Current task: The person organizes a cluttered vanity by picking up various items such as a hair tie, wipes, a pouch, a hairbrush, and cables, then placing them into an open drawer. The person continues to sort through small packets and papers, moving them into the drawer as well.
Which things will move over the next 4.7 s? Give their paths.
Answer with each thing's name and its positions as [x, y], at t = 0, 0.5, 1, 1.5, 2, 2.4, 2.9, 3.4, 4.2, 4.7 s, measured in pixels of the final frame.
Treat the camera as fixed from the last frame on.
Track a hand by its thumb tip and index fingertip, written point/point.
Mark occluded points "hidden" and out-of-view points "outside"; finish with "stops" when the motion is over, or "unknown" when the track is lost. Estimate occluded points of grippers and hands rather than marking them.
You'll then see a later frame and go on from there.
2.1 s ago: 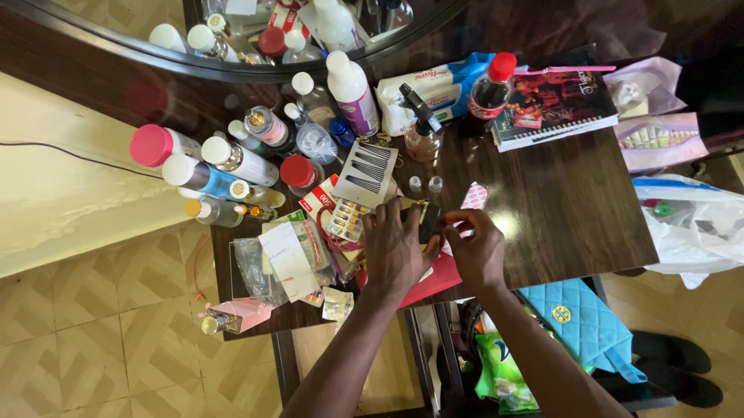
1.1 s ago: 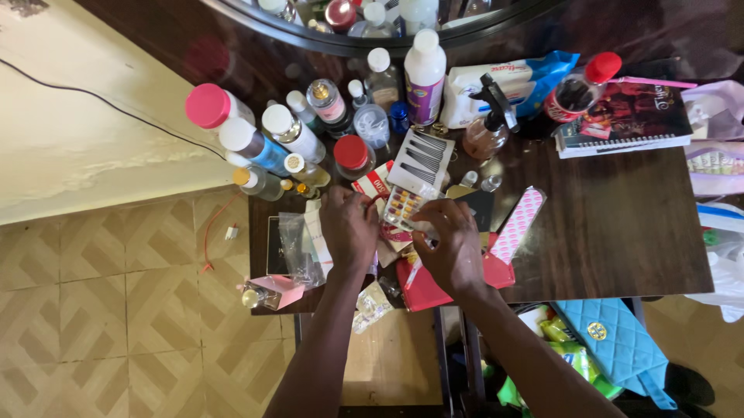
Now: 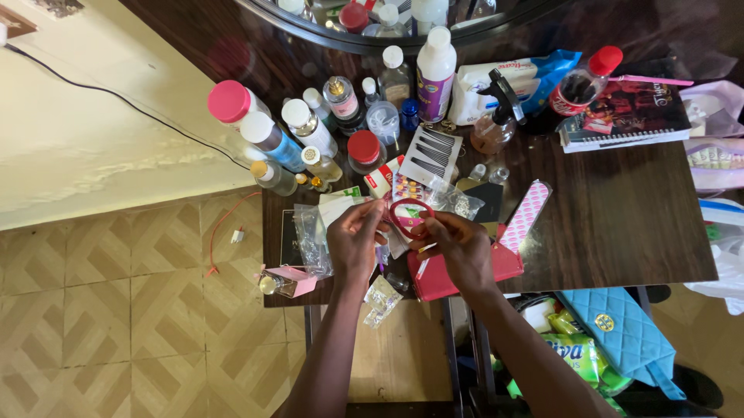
red wristband: [410, 218] [446, 239] [457, 249] [450, 248] [443, 247] [488, 249] [685, 285] [711, 261] [715, 237] [715, 237]
pink studded wristband: [402, 219] [398, 218] [375, 206] [387, 215] [377, 207] stops
left hand: [380, 209]/[381, 201] [391, 212]/[376, 206] [362, 201]/[358, 206] [370, 222]/[367, 212] [384, 233]/[369, 218] [487, 243]/[480, 234] [675, 285]/[657, 269] [685, 274]/[664, 263] [558, 311]/[554, 299] [528, 394]/[525, 377]
right hand: [432, 220]/[422, 217] [465, 236]/[453, 227] [475, 247]/[460, 245] [470, 251]/[461, 241] [464, 255]/[457, 241] [494, 271]/[506, 237] [666, 298]/[679, 277] [721, 271]/[724, 267] [710, 347]/[703, 327] outside/[648, 397]

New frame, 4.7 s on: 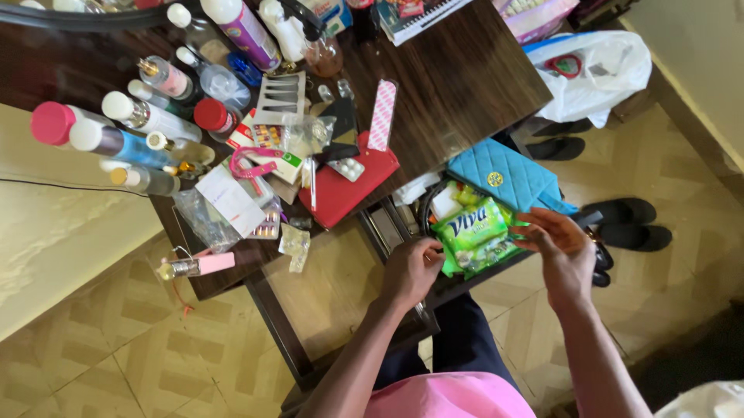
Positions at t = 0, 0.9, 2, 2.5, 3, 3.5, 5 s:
green Viva packet: [474, 232] [470, 231] [476, 48] [500, 54] stops
blue quilted pouch: [507, 178] [507, 178] [507, 178] [514, 172] [517, 176] [508, 105] [423, 80]
yellow Viva packet: [481, 202] [481, 202] [481, 202] [481, 202] [481, 202] [481, 202] [513, 199]
left hand: [444, 257]/[440, 246] [475, 251]/[473, 246] [452, 70]/[449, 68] [510, 183]/[525, 162] [533, 207]/[544, 147] [511, 149]/[470, 96] [518, 218]/[507, 177]
right hand: [533, 229]/[532, 212] [594, 232]/[585, 215] [597, 167]/[589, 148] [591, 176]/[581, 159] [600, 181]/[590, 166] [608, 153]/[598, 131] [593, 178]/[583, 153]

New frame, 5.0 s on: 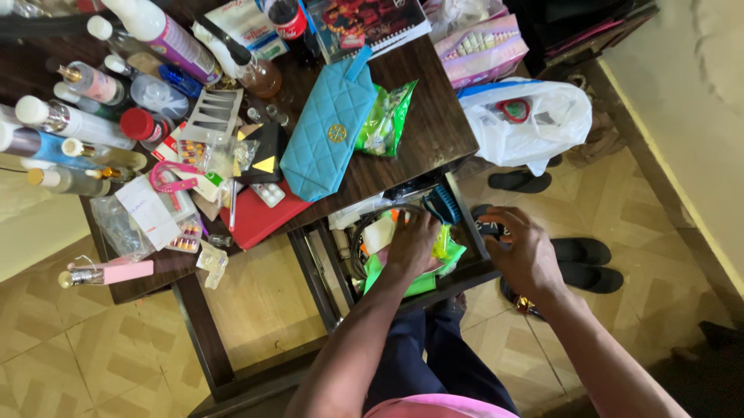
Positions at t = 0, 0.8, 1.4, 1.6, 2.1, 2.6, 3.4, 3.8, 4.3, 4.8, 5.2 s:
yellow Viva packet: [439, 242] [452, 114] [432, 137] stops
blue brush: [443, 204] [443, 204] [443, 204] [443, 204] [443, 208] [371, 183] [363, 166] [358, 162] [358, 162] [358, 162] hidden
green cloth with pink patch: [414, 269] [414, 269] [414, 269] [414, 269] [414, 269] [414, 269] [414, 269] [417, 262] [414, 264] [383, 239] [351, 133]
left hand: [440, 261]/[434, 220] [453, 134]/[426, 92] [437, 229]/[434, 216] [426, 222]/[429, 207] [431, 214]/[430, 210] [380, 200]/[364, 201] [363, 175]/[346, 168] [414, 267]/[407, 235] [417, 260]/[410, 256] [371, 224]/[364, 222] [317, 112]/[283, 86]
right hand: [488, 241]/[483, 214] [518, 216]/[514, 189] [502, 228]/[499, 204] [502, 234]/[498, 208] [517, 247]/[512, 222] [479, 231]/[477, 204] [455, 234]/[450, 208] [458, 249]/[455, 225] [466, 261]/[464, 235] [466, 246]/[460, 217] [453, 221]/[446, 192]

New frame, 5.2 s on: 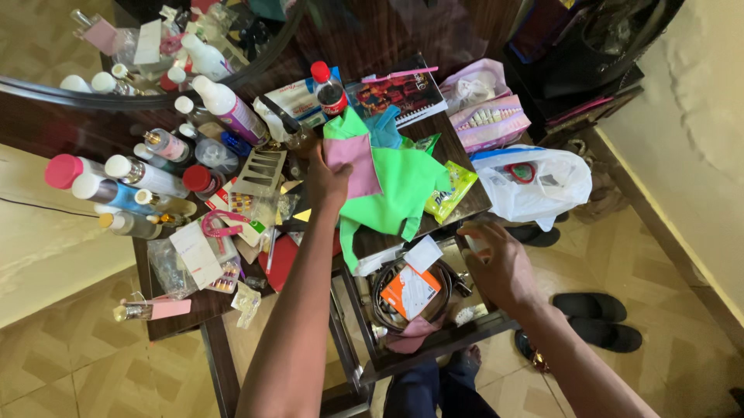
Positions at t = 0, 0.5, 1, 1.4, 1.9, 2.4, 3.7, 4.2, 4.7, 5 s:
green cloth with pink patch: [384, 180] [387, 176] [383, 204] stops
white folded paper: [423, 253] [423, 253] [423, 253] [431, 239] [418, 190] [388, 166] [388, 166] hidden hidden hidden
coiled belt with orange cable box: [410, 293] [410, 293] [410, 293] [410, 293] [410, 293] [425, 273] [419, 272] [402, 200] [378, 161] [380, 169]
left hand: [352, 163]/[325, 142] [387, 197]/[364, 169] [429, 274]/[430, 254] [425, 250]/[425, 245] [398, 196]/[401, 202] [421, 264]/[411, 247] [405, 274]/[395, 260] [377, 197]/[367, 191] [351, 158]/[339, 148] [345, 165]/[332, 157]
right hand: [469, 253]/[463, 229] [475, 262]/[468, 238] [485, 280]/[482, 256] [493, 295]/[491, 274] [488, 276]/[485, 252] [483, 279]/[481, 256] [455, 282]/[467, 249] [447, 195]/[450, 181] [418, 160]/[420, 151] [415, 173]/[424, 151]

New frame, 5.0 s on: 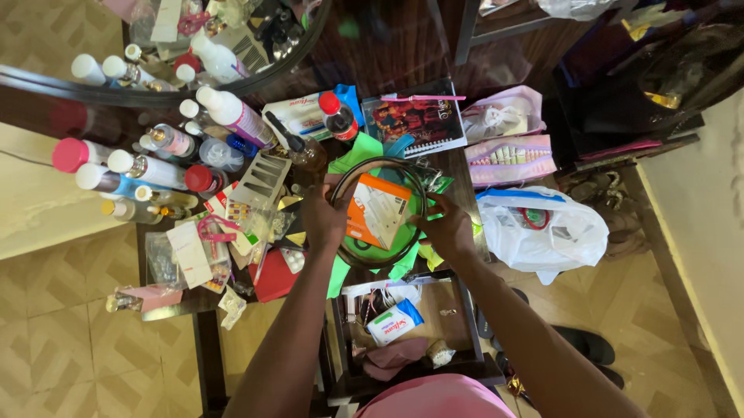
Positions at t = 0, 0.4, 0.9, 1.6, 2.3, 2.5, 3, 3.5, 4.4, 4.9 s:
pink cloth: [395, 358] [395, 358] [395, 358] [395, 358] [408, 349] [406, 351] [379, 362] [352, 301] [367, 218] [367, 232]
small white and blue wipes packet: [394, 323] [394, 323] [394, 323] [412, 309] [424, 330] [421, 336] [408, 323] [378, 237] hidden hidden
pack of cotton swabs: [441, 353] [441, 353] [441, 353] [446, 336] [447, 339] [443, 342] [430, 353] [414, 307] [411, 212] [395, 221]
left hand: [344, 198]/[332, 188] [351, 253]/[338, 234] [369, 351]/[368, 337] [399, 314]/[395, 307] [416, 354]/[413, 330] [407, 355]/[409, 340] [380, 350]/[377, 339] [347, 282]/[349, 276] [351, 232]/[331, 217] [356, 289]/[342, 271]
right hand: [413, 221]/[429, 196] [426, 241]/[439, 222] [443, 338]/[449, 323] [412, 361]/[413, 340] [439, 351]/[439, 334] [433, 348]/[442, 334] [434, 350]/[447, 340] [421, 312]/[430, 301] [431, 210]/[429, 213] [406, 250]/[424, 215]

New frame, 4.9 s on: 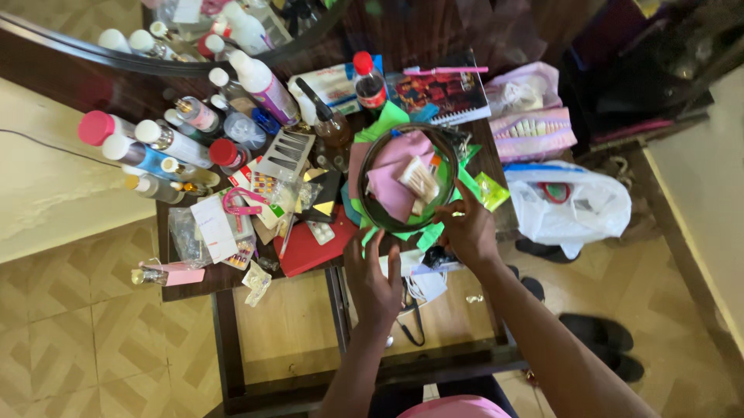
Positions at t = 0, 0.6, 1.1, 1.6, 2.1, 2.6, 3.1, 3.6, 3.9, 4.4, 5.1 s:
white and green tissue pack: [407, 262] [407, 262] [416, 266] [419, 282] [415, 245] [404, 165] [395, 162] stops
loose white folded tissues: hidden hidden hidden hidden [409, 305] [409, 305] [409, 305] [406, 276] [407, 268] [411, 294] [432, 292]
left hand: [393, 248]/[379, 229] [405, 285]/[392, 253] [417, 287]/[404, 242] [413, 301]/[405, 264] [422, 248]/[403, 226] [403, 152]/[384, 144] [401, 227]/[393, 216] [419, 298]/[399, 263] [407, 282]/[400, 266] [393, 296]/[393, 293] [431, 297]/[401, 277]
right hand: [439, 213]/[455, 181] [456, 316]/[464, 295] [462, 331]/[460, 310] [463, 325]/[459, 306] [465, 293]/[463, 276] [466, 268]/[463, 250] [468, 274]/[465, 259] [469, 315]/[467, 301] [461, 326]/[458, 313] [443, 305]/[457, 284] [447, 304]/[450, 306]

